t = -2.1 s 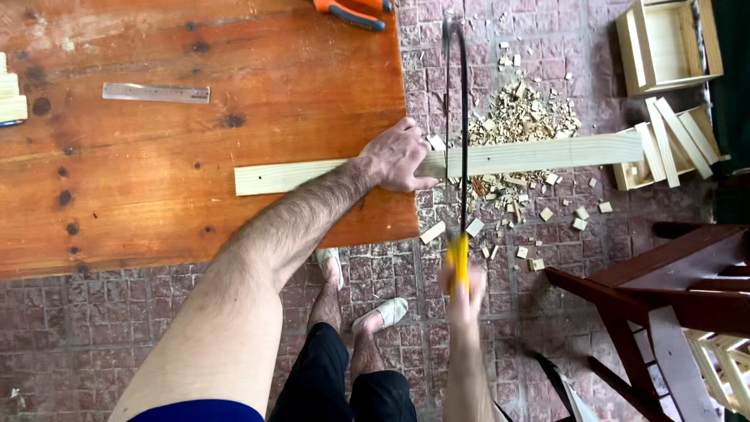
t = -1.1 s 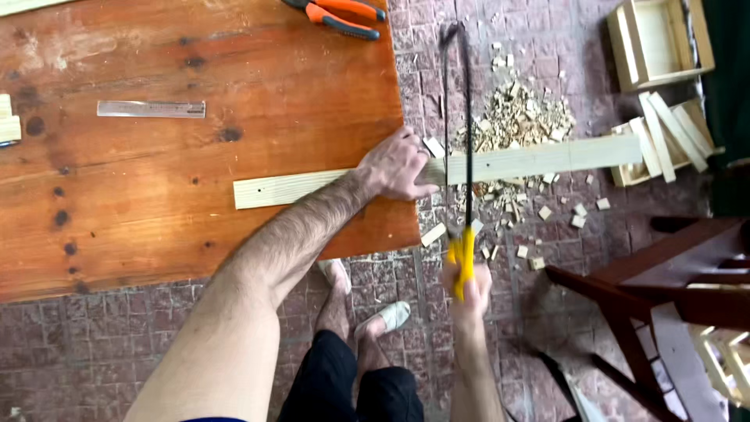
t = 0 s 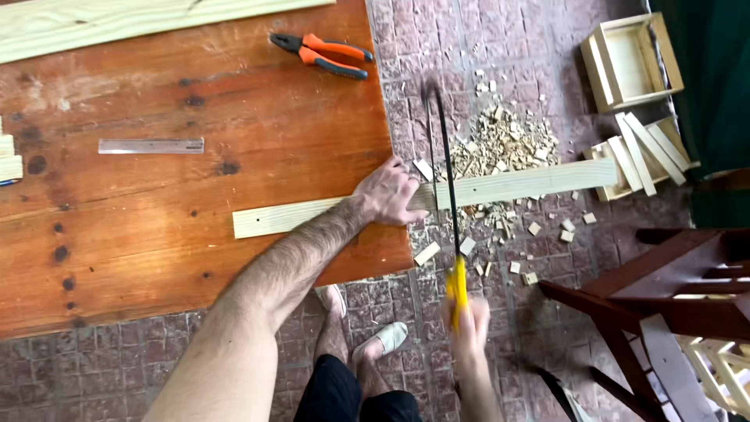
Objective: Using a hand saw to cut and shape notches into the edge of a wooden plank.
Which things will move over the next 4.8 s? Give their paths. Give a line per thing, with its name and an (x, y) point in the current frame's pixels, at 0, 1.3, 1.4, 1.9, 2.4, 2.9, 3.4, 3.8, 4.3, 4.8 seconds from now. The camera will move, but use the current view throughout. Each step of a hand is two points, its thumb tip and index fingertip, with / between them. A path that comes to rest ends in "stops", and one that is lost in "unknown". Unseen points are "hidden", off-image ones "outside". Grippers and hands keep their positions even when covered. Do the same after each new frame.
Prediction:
hacksaw with yellow handle: (452, 211) (445, 180) (448, 179) (433, 193) (415, 167) (407, 143) (440, 184) (400, 159) (420, 207) (426, 206)
narrow pine plank with small holes: (427, 197) (418, 206) (418, 204) (404, 222) (402, 222) (403, 218) (404, 220) (409, 222) (404, 232) (411, 233)
left hand: (428, 216)/(405, 202) (425, 226)/(412, 193) (428, 225)/(411, 192) (411, 235)/(403, 201) (406, 234)/(393, 212) (403, 231)/(390, 211) (409, 235)/(396, 211) (410, 249)/(400, 226) (418, 238)/(408, 207) (411, 248)/(405, 221)
right hand: (466, 306)/(454, 330) (467, 247)/(477, 211) (479, 232)/(483, 210) (458, 234)/(464, 206) (418, 204)/(418, 193) (408, 178)/(413, 163) (465, 211)/(465, 193) (395, 188)/(405, 183) (440, 210)/(446, 199) (440, 222)/(446, 206)

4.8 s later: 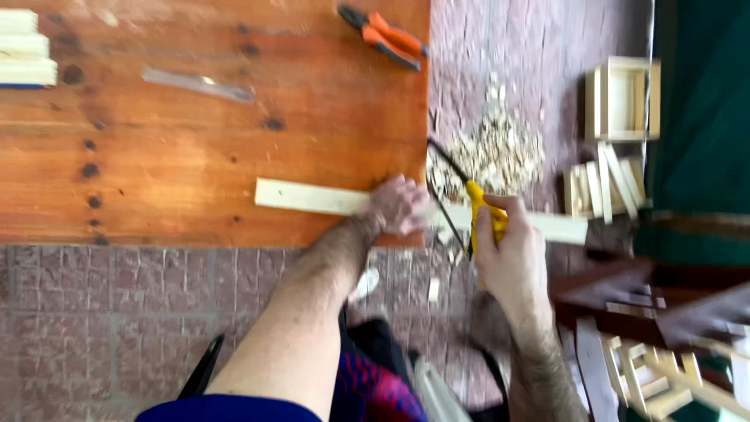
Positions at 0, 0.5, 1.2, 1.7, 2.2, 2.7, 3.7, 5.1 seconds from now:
hacksaw with yellow handle: (469, 196) (468, 175) (478, 210) (474, 205) (472, 188) (468, 185) (469, 175) (626, 139)
right hand: (479, 211)/(484, 199) (474, 208)/(494, 182) (478, 243)/(488, 218) (487, 221)/(488, 208) (475, 204)/(476, 192) (468, 215)/(470, 198) (465, 204)/(469, 188) (595, 209)/(600, 208)

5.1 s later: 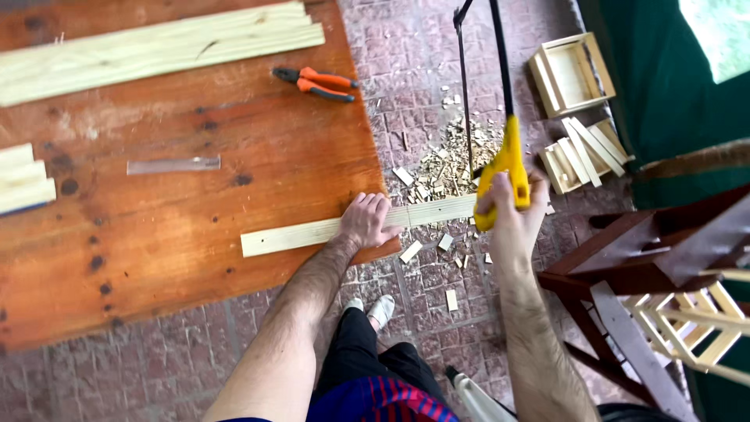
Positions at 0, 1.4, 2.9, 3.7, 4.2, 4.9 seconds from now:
hacksaw with yellow handle: (504, 111) (566, 259) (581, 269) (500, 230) (425, 203) (407, 179)
narrow pine plank with small holes: (396, 219) (392, 210) (363, 201) (388, 210) (392, 199) (401, 187)
left hand: (402, 231)/(386, 208) (386, 215)/(386, 207) (368, 201)/(353, 194) (384, 224)/(365, 213) (386, 215)/(371, 190) (391, 204)/(378, 184)
right hand: (503, 174)/(510, 173) (595, 338)/(579, 375) (594, 329)/(577, 349) (532, 291)/(514, 316) (454, 261)/(445, 283) (428, 260)/(417, 270)

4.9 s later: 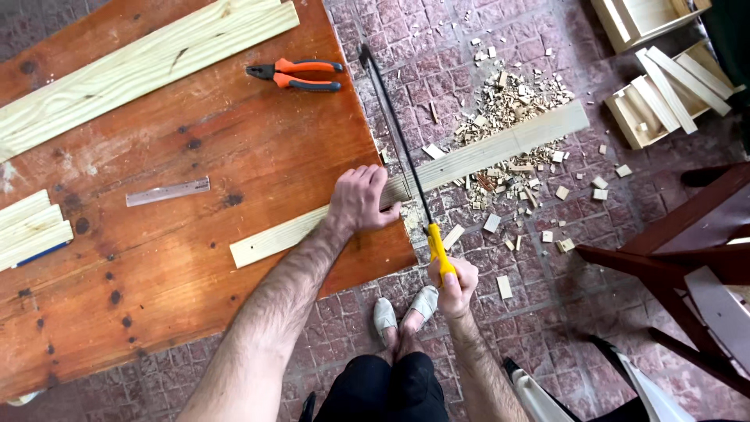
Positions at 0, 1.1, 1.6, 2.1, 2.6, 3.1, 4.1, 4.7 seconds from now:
hacksaw with yellow handle: (412, 173) (413, 196) (404, 154) (410, 193) (414, 212) (419, 231) (424, 173) (420, 178)
narrow pine plank with small holes: (410, 183) (410, 182) (413, 179) (411, 180) (412, 182) (411, 171) (415, 168) (417, 169)
left hand: (401, 204)/(382, 182) (401, 208)/(389, 178) (402, 203)/(388, 176) (403, 206)/(388, 174) (404, 208)/(386, 180) (404, 194)/(388, 168) stops
right hand: (448, 274)/(437, 285) (448, 303)/(439, 306) (435, 256)/(427, 259) (432, 276)/(427, 290) (437, 310)/(432, 315) (450, 320)/(445, 324) (448, 282)/(439, 294) (440, 277)/(436, 291)

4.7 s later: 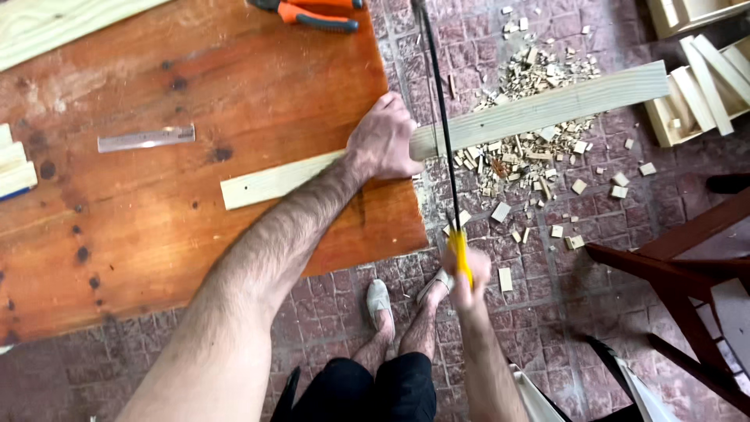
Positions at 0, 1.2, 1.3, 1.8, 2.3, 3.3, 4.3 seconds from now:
hacksaw with yellow handle: (448, 147) (462, 205) (449, 164) (452, 178) (457, 191) (493, 201) (575, 232)
narrow pine plank with small holes: (443, 137) (443, 142) (440, 141) (435, 137) (433, 135) (437, 124) (424, 136)
left hand: (422, 167)/(406, 135) (425, 168)/(411, 134) (425, 168)/(410, 135) (429, 165)/(406, 141) (425, 162)/(411, 128) (421, 150)/(404, 142) (429, 155)/(427, 113)
right hand: (460, 266)/(451, 281) (471, 301)/(475, 303) (457, 267)/(452, 284) (458, 289)/(450, 302) (468, 302)/(461, 311) (519, 311)/(513, 323) (611, 411)/(584, 416)

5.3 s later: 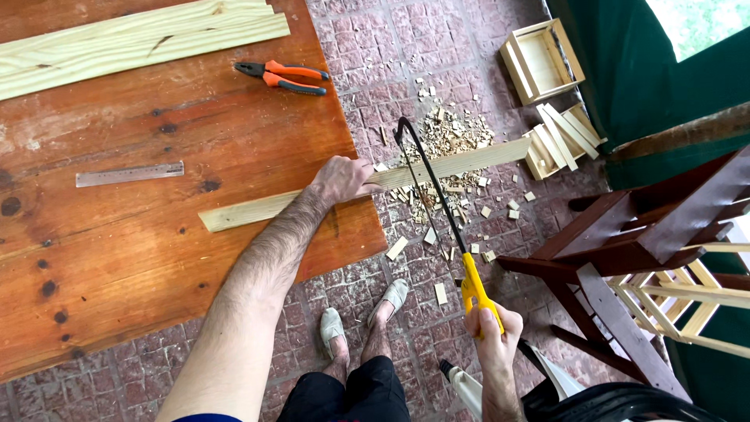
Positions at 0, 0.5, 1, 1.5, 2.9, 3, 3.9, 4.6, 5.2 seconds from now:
hacksaw with yellow handle: (452, 229) (446, 220) (455, 210) (405, 204) (408, 206) (397, 188) (385, 162) (393, 165) (395, 169)
narrow pine plank with small holes: (370, 184) (370, 181) (375, 182) (374, 201) (373, 204) (375, 203) stops
left hand: (384, 192)/(359, 178) (383, 185)/(357, 176) (381, 186)/(370, 181) (373, 217)/(366, 191) (379, 215)/(363, 199) stops
right hand: (485, 307)/(477, 332) (476, 296)/(468, 321) (482, 301)/(469, 319) (435, 276)/(428, 300) (439, 257)/(436, 240) (421, 226)/(416, 215) (389, 183)/(394, 182) (400, 179)/(402, 175) (403, 205)/(404, 195)

